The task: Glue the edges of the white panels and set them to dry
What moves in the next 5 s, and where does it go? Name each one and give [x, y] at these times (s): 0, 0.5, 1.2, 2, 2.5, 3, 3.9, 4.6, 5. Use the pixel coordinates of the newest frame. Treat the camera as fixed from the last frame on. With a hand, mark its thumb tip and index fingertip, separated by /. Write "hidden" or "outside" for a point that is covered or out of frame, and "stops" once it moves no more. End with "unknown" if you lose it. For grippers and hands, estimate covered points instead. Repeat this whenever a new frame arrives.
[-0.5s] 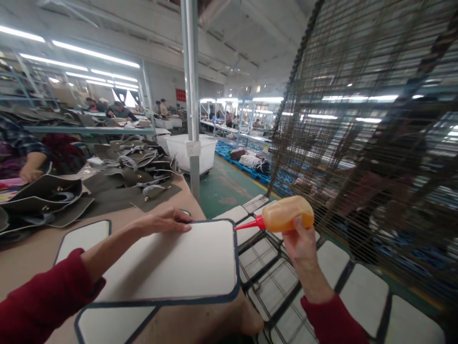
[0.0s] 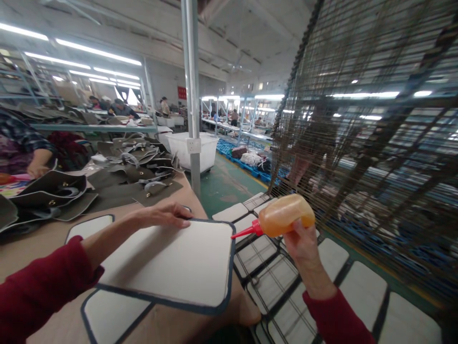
glue squeeze bottle with red nozzle: [283, 216] [287, 218] [282, 225] [281, 232] [280, 235] [280, 234] [279, 225] [274, 222] [270, 221]
white panel with dark border: [166, 262] [168, 266] [166, 264] [164, 260] [160, 257] [157, 255] [168, 265] [173, 267] [177, 266]
left hand: [189, 226]/[189, 226] [191, 228]/[194, 236] [186, 228]/[192, 234] [183, 226]/[185, 230] [179, 226]/[181, 232] [177, 222]/[182, 227] [181, 223]/[180, 230] [182, 230]/[176, 237] [180, 226]/[173, 235]
right hand: [295, 217]/[293, 201] [298, 221]/[297, 201] [292, 228]/[291, 202] [294, 236]/[291, 201] [292, 240]/[289, 203] [290, 238]/[289, 207] [284, 228]/[292, 217] [280, 224]/[285, 215] [277, 223]/[283, 210]

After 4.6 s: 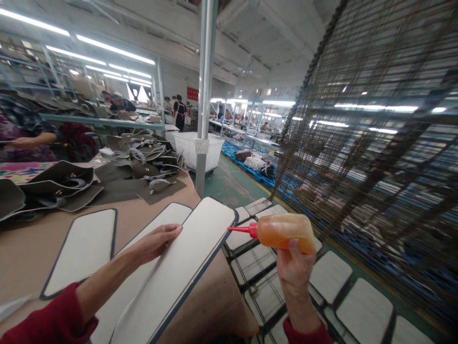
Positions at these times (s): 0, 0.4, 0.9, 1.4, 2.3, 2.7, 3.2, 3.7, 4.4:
glue squeeze bottle with red nozzle: [283, 232] [279, 230] [271, 231] [269, 233] [269, 238] [268, 241] [268, 247] stops
white panel with dark border: [175, 269] [179, 269] [176, 274] [174, 275] [185, 263] [188, 251] [190, 240] [189, 232] [190, 218]
left hand: [186, 232]/[180, 238] [185, 228]/[177, 236] [184, 228]/[177, 236] [185, 226]/[181, 233] [193, 217]/[191, 222] [193, 212]/[191, 216] [192, 205]/[193, 209] [187, 203]/[189, 202] [170, 201]/[172, 200]
right hand: [290, 235]/[294, 226] [286, 234]/[292, 220] [278, 232]/[282, 219] [276, 234]/[279, 219] [278, 240]/[278, 221] [276, 245]/[278, 222] [276, 251]/[277, 223] [275, 255]/[276, 229] [278, 250]/[278, 231]

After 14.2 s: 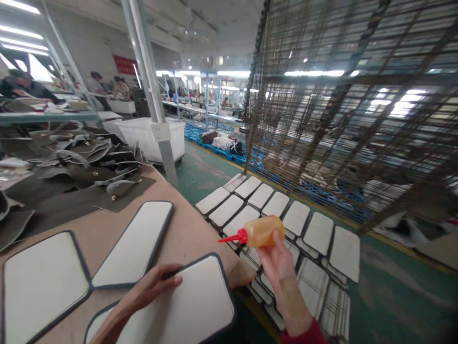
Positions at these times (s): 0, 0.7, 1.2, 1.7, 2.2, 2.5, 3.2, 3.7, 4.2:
glue squeeze bottle with red nozzle: [261, 232] [278, 231] [275, 238] [288, 228] [304, 224] [318, 206] [304, 206] [303, 211] [304, 214]
white panel with dark border: [175, 311] [183, 306] [191, 316] [200, 327] outside [173, 293] [178, 276] [176, 280] [172, 283]
left hand: [184, 277]/[189, 279] [201, 283]/[197, 297] unknown
right hand: [275, 229]/[270, 222] [297, 228]/[284, 218] [288, 232]/[282, 229] [304, 226]/[294, 219] [322, 224]/[305, 208] [339, 207]/[315, 187] [330, 206]/[297, 180] [329, 211]/[293, 184] [329, 212]/[291, 189]

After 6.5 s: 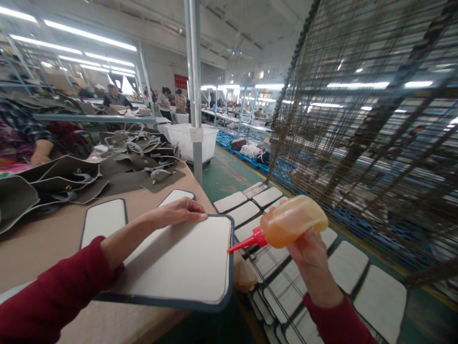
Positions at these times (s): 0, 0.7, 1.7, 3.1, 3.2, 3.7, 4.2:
glue squeeze bottle with red nozzle: [291, 222] [291, 227] [296, 226] [272, 214] [271, 214] [269, 218] [269, 224]
white panel with dark border: [168, 261] [168, 257] [160, 271] [183, 267] [182, 268] [182, 270] [185, 263]
left hand: [210, 218]/[201, 225] [206, 214]/[199, 222] [197, 212]/[191, 214] [195, 208]/[194, 213] [194, 208]/[194, 213] [193, 208]/[193, 211] [193, 202]/[193, 204]
right hand: [307, 225]/[294, 203] [308, 231]/[293, 206] [308, 233]/[304, 206] [280, 216]/[280, 201] [280, 217]/[279, 201] [278, 221]/[274, 206] [280, 228]/[277, 207]

